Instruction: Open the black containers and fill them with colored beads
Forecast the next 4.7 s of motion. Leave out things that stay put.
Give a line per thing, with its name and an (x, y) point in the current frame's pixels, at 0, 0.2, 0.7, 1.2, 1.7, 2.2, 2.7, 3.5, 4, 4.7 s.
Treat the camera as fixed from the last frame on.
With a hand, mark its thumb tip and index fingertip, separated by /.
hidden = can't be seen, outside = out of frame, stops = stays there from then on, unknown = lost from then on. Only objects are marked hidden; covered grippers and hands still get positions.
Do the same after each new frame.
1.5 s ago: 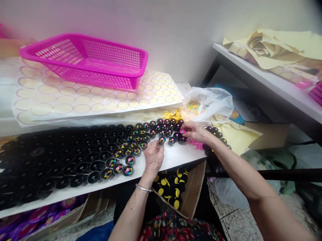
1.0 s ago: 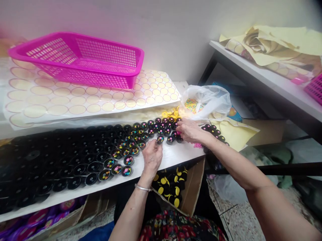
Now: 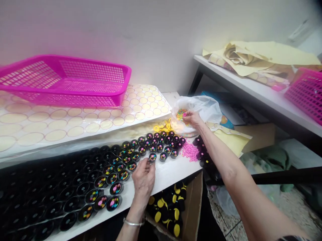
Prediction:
small pink scoop: (185, 114) (186, 116) (186, 118) (184, 117) (186, 139) (183, 144) (185, 138) (186, 115) (182, 133) (173, 136)
right hand: (182, 117)/(185, 116) (184, 120)/(186, 116) (186, 123)/(185, 122) (182, 121)/(182, 119) (188, 144)/(185, 141) (187, 145)/(186, 147) (187, 139)/(185, 140) (185, 118)/(184, 117) (181, 137)/(181, 134) (177, 137)/(174, 139)

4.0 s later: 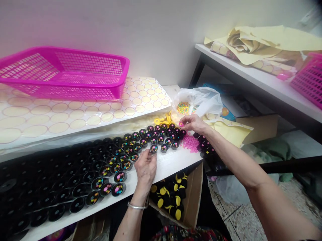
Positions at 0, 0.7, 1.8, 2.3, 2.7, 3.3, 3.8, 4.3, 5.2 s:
small pink scoop: (182, 125) (173, 129) (179, 110) (182, 115) (178, 122) (181, 115) (183, 109) (174, 121) (183, 108)
right hand: (181, 129)/(181, 126) (177, 129)/(174, 131) (181, 115)/(179, 115) (182, 118)/(182, 116) (178, 125)/(178, 124) (179, 125)/(177, 127) (182, 112)/(181, 112) (173, 122)/(173, 123) (182, 112)/(182, 110)

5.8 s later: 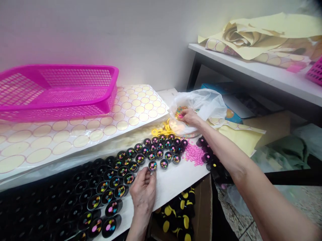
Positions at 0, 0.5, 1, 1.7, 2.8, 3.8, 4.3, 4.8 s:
small pink scoop: (181, 116) (182, 118) (182, 121) hidden (183, 115) (188, 140) (188, 140) (189, 128)
right hand: (179, 120)/(179, 119) (183, 121)/(182, 121) (183, 126)/(182, 123) (185, 139)/(182, 143) (182, 119)/(183, 117) (191, 140)/(189, 141) (192, 140)/(190, 142) (189, 129)/(189, 131)

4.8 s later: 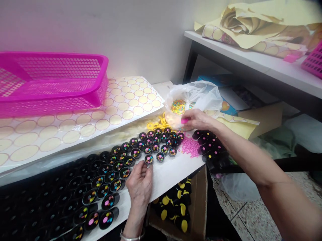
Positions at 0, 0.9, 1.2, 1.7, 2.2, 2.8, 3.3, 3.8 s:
small pink scoop: (185, 121) (182, 108) (178, 115) (171, 128) (170, 128) (170, 127) (176, 110) (178, 112)
left hand: (151, 164)/(146, 160) (152, 166)/(144, 162) (151, 167)/(144, 163) (152, 168)/(145, 163) (151, 167)/(146, 162) (151, 167)/(146, 162) (151, 167)/(149, 163) (147, 169)/(148, 165)
right hand: (185, 122)/(184, 124) (182, 111)/(181, 111) (180, 118)/(178, 117) (172, 128)/(173, 131) (173, 127)/(174, 131) (172, 128)/(173, 131) (176, 113)/(177, 113) (194, 168)/(191, 164)

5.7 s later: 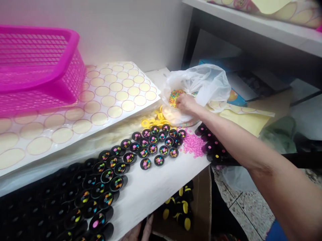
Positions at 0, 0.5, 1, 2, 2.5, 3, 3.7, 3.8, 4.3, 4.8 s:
right hand: (179, 106)/(178, 107) (181, 126)/(179, 127) (181, 139)/(177, 137) (183, 141)/(181, 141) (188, 155)/(186, 156) (172, 184)/(168, 191) (170, 178)/(171, 183) (170, 178)/(170, 183) (184, 139)/(182, 142) (180, 141)/(179, 144)

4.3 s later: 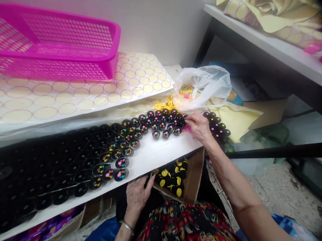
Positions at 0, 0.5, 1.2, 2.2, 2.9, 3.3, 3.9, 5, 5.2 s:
right hand: (187, 119)/(186, 122) (183, 122)/(182, 124) (184, 121)/(182, 124) (184, 122)/(184, 125) (184, 123)/(182, 124) (183, 123)/(181, 125) (185, 122)/(185, 124) (188, 136)/(185, 136) (186, 133)/(183, 135)

